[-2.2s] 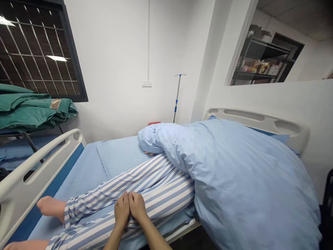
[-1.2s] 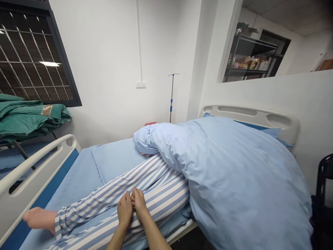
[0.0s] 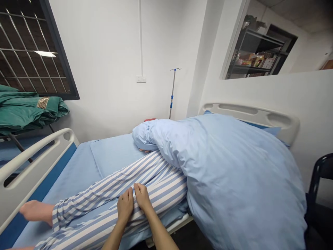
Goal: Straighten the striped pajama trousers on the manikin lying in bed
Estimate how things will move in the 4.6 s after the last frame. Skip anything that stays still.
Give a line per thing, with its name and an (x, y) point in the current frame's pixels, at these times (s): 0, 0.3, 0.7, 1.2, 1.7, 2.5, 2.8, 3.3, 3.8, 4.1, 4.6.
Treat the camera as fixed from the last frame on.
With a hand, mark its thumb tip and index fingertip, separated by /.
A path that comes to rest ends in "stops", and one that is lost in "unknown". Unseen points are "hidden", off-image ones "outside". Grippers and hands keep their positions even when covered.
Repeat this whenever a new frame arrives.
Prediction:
left hand: (131, 194)/(133, 191) (133, 185)/(135, 193) (137, 184)/(140, 191) (137, 187)/(140, 191) (139, 186)/(141, 191) (142, 178)/(146, 186) (145, 186)/(147, 186) (144, 184)/(147, 187) (146, 184)/(147, 186) (147, 181)/(149, 187) (150, 178)/(153, 183)
right hand: (135, 184)/(135, 194) (138, 180)/(138, 190) (141, 179)/(142, 187) (139, 179)/(140, 188) (142, 183)/(141, 191) (148, 177)/(149, 185) (148, 177)/(150, 185) (146, 175)/(146, 184) (149, 178)/(147, 186) (150, 177)/(149, 185) (152, 176)/(152, 183)

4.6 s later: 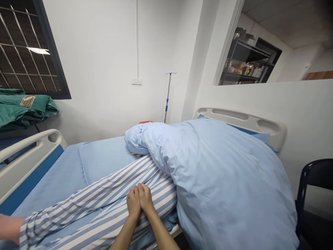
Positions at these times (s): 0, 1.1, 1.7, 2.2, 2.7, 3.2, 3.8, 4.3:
left hand: (138, 186)/(140, 192) (139, 188)/(142, 193) (142, 177)/(144, 185) (146, 181)/(149, 188) (147, 184)/(151, 187) (148, 183)/(151, 188) (149, 175)/(151, 181) (153, 179)/(155, 184)
right hand: (140, 184)/(139, 192) (143, 183)/(142, 191) (147, 179)/(145, 187) (149, 179)/(149, 187) (148, 175)/(149, 183) (151, 178)/(151, 186) (155, 175)/(153, 183) (154, 175)/(154, 183)

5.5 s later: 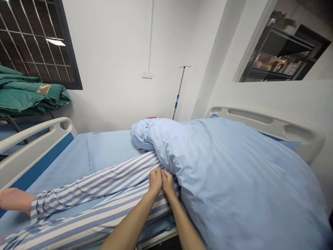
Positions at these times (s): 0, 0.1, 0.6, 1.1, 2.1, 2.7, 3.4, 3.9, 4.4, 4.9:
blue and white striped pajama trousers: (113, 198) (115, 197) (110, 199) (109, 200) (113, 201) (102, 208) (100, 209) (98, 206) (98, 208) (95, 208)
left hand: (159, 168)/(163, 176) (159, 168)/(163, 176) (160, 176)/(162, 179) (160, 176)/(163, 180) (49, 220)/(55, 219) (48, 221)/(53, 222) (48, 220)/(52, 222) (50, 205)/(51, 215) (58, 210)/(63, 214) (51, 211)/(61, 209)
right hand: (162, 170)/(159, 176) (163, 170)/(159, 176) (161, 171)/(161, 178) (165, 170)/(166, 178) (162, 173)/(163, 179) (109, 193)/(111, 202) (53, 213)/(56, 222) (57, 209)/(57, 221) (56, 210)/(56, 221) (47, 211)/(46, 224)

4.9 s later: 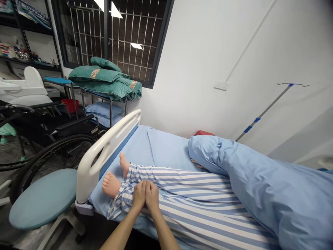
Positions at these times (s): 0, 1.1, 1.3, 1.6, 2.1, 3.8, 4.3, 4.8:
left hand: (145, 182)/(147, 183) (148, 182)/(149, 187) (147, 180)/(149, 188) (148, 185)/(149, 188) (144, 187)/(144, 193) (149, 183)/(150, 185) stops
right hand: (148, 181)/(145, 189) (152, 182)/(147, 189) (152, 183)/(148, 190) (151, 183)/(148, 191) (150, 183)/(148, 193) (153, 182)/(150, 189) (153, 180)/(150, 188) (154, 183)/(152, 191)

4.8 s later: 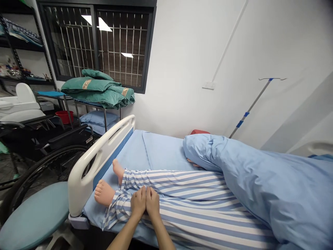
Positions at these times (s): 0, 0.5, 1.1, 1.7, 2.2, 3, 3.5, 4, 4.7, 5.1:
right hand: (148, 188)/(146, 196) (151, 186)/(148, 194) (151, 186)/(148, 195) (151, 187)/(148, 195) (154, 188)/(150, 196) (156, 188)/(153, 196) (154, 186)/(152, 195) (157, 189)/(154, 197) (162, 188)/(158, 196) (161, 188)/(158, 196)

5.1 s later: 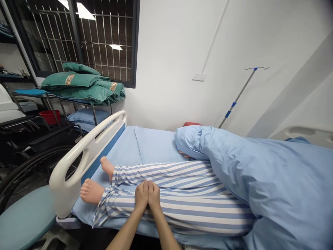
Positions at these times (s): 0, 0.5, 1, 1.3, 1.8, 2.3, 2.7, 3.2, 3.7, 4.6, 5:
left hand: (147, 181)/(150, 187) (148, 182)/(150, 184) (149, 183)/(151, 185) (148, 180)/(151, 187) (152, 181)/(155, 187) (152, 182)/(155, 187) (154, 183)/(157, 188) (157, 182)/(159, 189) (160, 181)/(162, 189) (162, 183)/(164, 189) (164, 183)/(166, 191)
right hand: (150, 181)/(147, 189) (150, 180)/(149, 189) (153, 182)/(151, 190) (154, 182)/(152, 191) (156, 182)/(154, 190) (155, 182)/(154, 190) (158, 183)/(157, 191) (162, 184)/(158, 191) (164, 183)/(162, 190) (167, 184)/(165, 192) (170, 184)/(167, 191)

